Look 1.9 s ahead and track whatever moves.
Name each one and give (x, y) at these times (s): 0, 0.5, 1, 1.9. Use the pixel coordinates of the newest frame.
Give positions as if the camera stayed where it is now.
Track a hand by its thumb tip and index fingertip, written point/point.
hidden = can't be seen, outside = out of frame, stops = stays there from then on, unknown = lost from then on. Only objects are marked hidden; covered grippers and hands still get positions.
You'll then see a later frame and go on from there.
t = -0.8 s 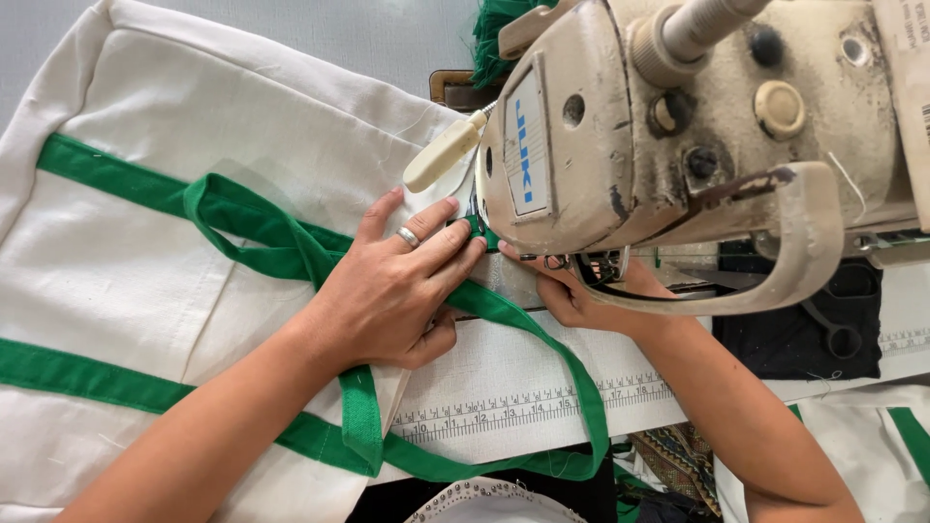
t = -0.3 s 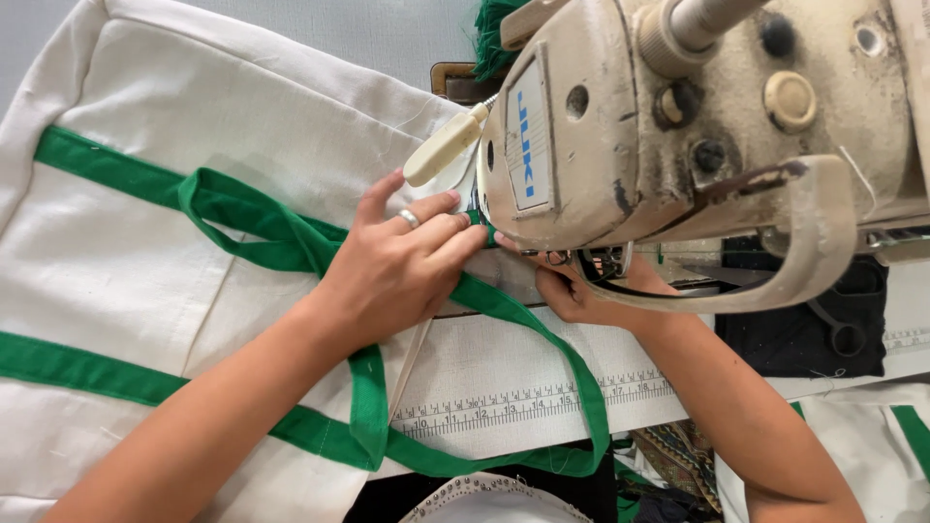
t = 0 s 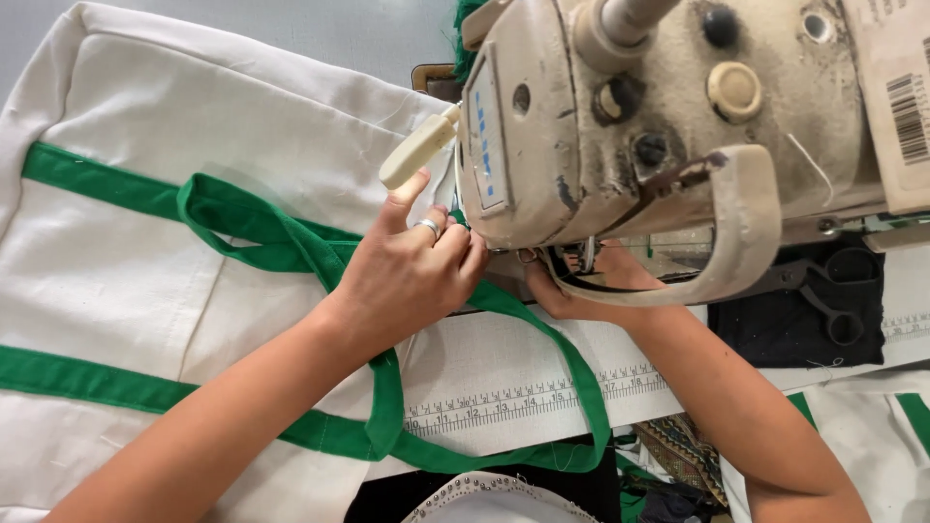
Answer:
left hand: (459, 227)/(461, 240) (478, 232)/(474, 243) (474, 235)/(468, 240) (458, 306)/(465, 247)
right hand: (535, 263)/(546, 264) (536, 259)/(542, 267) (533, 264)/(534, 270) (530, 264)/(515, 239)

